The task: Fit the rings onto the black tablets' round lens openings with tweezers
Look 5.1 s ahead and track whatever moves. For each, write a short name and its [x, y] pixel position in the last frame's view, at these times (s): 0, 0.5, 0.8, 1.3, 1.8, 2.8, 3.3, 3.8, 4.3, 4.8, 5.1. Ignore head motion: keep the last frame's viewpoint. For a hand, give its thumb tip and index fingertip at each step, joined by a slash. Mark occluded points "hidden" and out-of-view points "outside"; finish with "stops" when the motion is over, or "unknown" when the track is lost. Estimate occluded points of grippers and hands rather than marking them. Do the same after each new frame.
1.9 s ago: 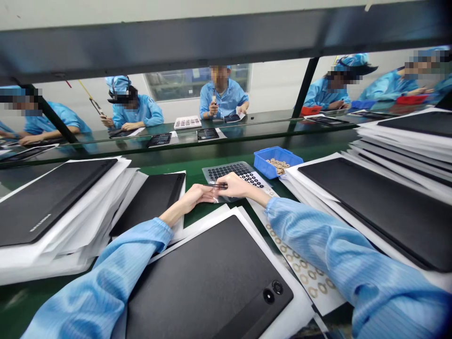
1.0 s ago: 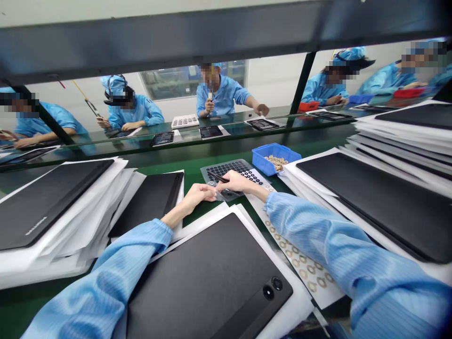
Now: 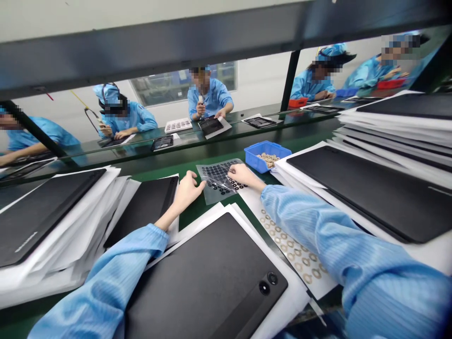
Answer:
black tweezers: hidden hidden hidden hidden hidden [235, 172] [238, 175] [244, 175] [243, 174] [244, 172] [240, 164]
left hand: [205, 182]/[202, 178] [206, 186]/[204, 178] [206, 187]/[204, 180] [205, 172]/[203, 172] [202, 175]/[199, 168] [206, 180]/[204, 178] [206, 182]/[202, 179] [205, 181]/[201, 177] [225, 207]/[231, 209] [221, 207]/[227, 212] [207, 190]/[204, 190]

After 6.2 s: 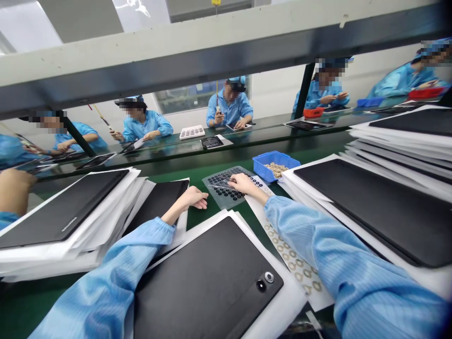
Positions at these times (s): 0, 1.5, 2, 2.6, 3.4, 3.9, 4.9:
black tweezers: [232, 180] [225, 184] [224, 187] [220, 177] [277, 255] [275, 255] [302, 252]
left hand: [211, 195]/[209, 197] [221, 188]/[222, 191] [221, 188]/[222, 190] [217, 192]/[215, 196] [247, 278]/[254, 283] [248, 279]/[253, 284] [239, 276]/[269, 281]
right hand: [228, 183]/[229, 179] [217, 190]/[220, 189] [217, 192]/[218, 189] [222, 188]/[225, 192] [278, 280]/[276, 280] [278, 279]/[277, 281] [279, 257]/[279, 257]

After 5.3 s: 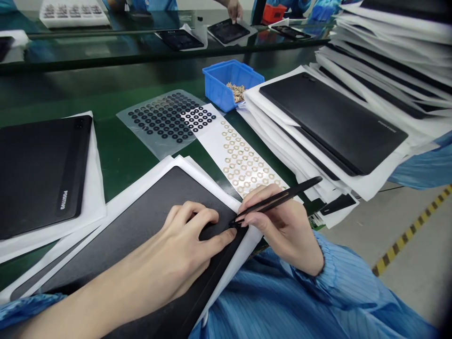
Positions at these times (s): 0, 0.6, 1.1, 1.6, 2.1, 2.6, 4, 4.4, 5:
black tweezers: [278, 199] [279, 198] [266, 136] [223, 115] [238, 121] [228, 181] [232, 131] [268, 133] [249, 113]
left hand: [202, 240]/[237, 231] [201, 240]/[236, 233] [212, 240]/[210, 245] [212, 240]/[212, 247] [197, 212]/[200, 210] [171, 174]/[169, 172] unknown
right hand: [242, 213]/[243, 212] [242, 214]/[244, 215] [218, 160]/[229, 165] [196, 134]/[209, 136] [213, 134]/[223, 136] [215, 191]/[224, 196] [211, 149]/[226, 147] [254, 108]/[243, 151] [233, 110]/[237, 119]

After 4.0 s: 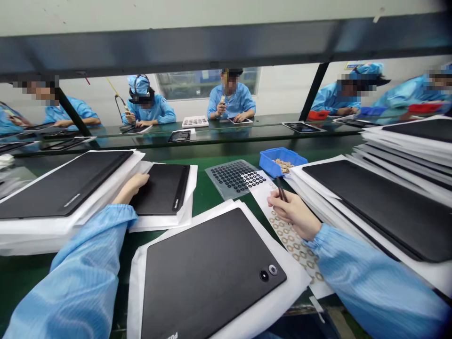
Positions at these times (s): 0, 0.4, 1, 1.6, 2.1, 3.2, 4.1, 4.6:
black tweezers: [281, 191] [309, 198] [296, 182] [292, 181] [302, 244] [310, 248] [324, 262] [326, 265]
right hand: [266, 199]/[276, 201] [297, 181]/[289, 207] [282, 178]/[285, 184] [281, 179]/[284, 183] [292, 234]/[292, 246] [295, 242]/[296, 254] [298, 259]/[299, 260] [297, 263]/[300, 261]

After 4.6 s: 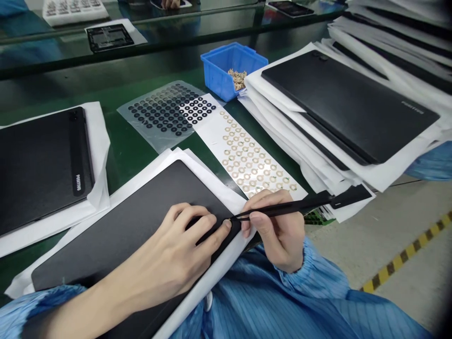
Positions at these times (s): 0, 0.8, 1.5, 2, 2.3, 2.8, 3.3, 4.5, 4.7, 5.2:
black tweezers: [282, 208] outside [157, 121] [157, 126] [154, 130] [158, 128] [165, 116] [187, 99] [181, 97] [172, 109]
left hand: [210, 240]/[230, 225] [203, 228]/[213, 224] [138, 151]/[143, 154] [150, 152]/[149, 150] [149, 151]/[149, 150] [155, 154]/[154, 155] [162, 148]/[162, 152] [170, 150]/[168, 144] [145, 135]/[138, 129] [141, 123]/[146, 129]
right hand: [250, 214]/[253, 213] outside/[241, 24] [153, 137]/[161, 139] [152, 145]/[160, 144] [147, 148]/[161, 147] [153, 147]/[157, 143] [159, 127]/[162, 121] [179, 106]/[182, 99] [176, 107]/[179, 101] [167, 112]/[169, 103]

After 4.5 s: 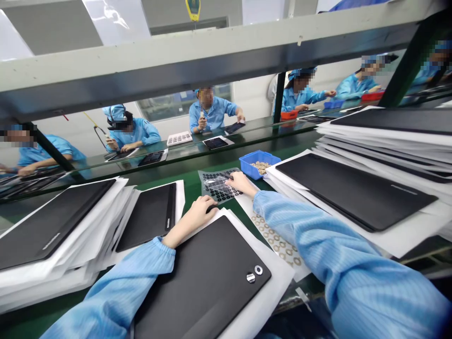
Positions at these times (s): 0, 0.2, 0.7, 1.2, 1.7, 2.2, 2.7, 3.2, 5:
black tweezers: [230, 178] [227, 177] [221, 183] [215, 189] [216, 186] [213, 183] [225, 175] [227, 179] [226, 181]
left hand: [218, 208]/[217, 205] [204, 198]/[201, 194] [204, 191]/[205, 195] [209, 193]/[211, 195] unknown
right hand: [225, 182]/[227, 178] [223, 183]/[225, 179] [218, 185]/[219, 180] [211, 193]/[212, 191] [211, 191]/[212, 189] [205, 189]/[208, 191] [225, 180]/[227, 175] [225, 184]/[226, 179] [223, 184]/[224, 178]

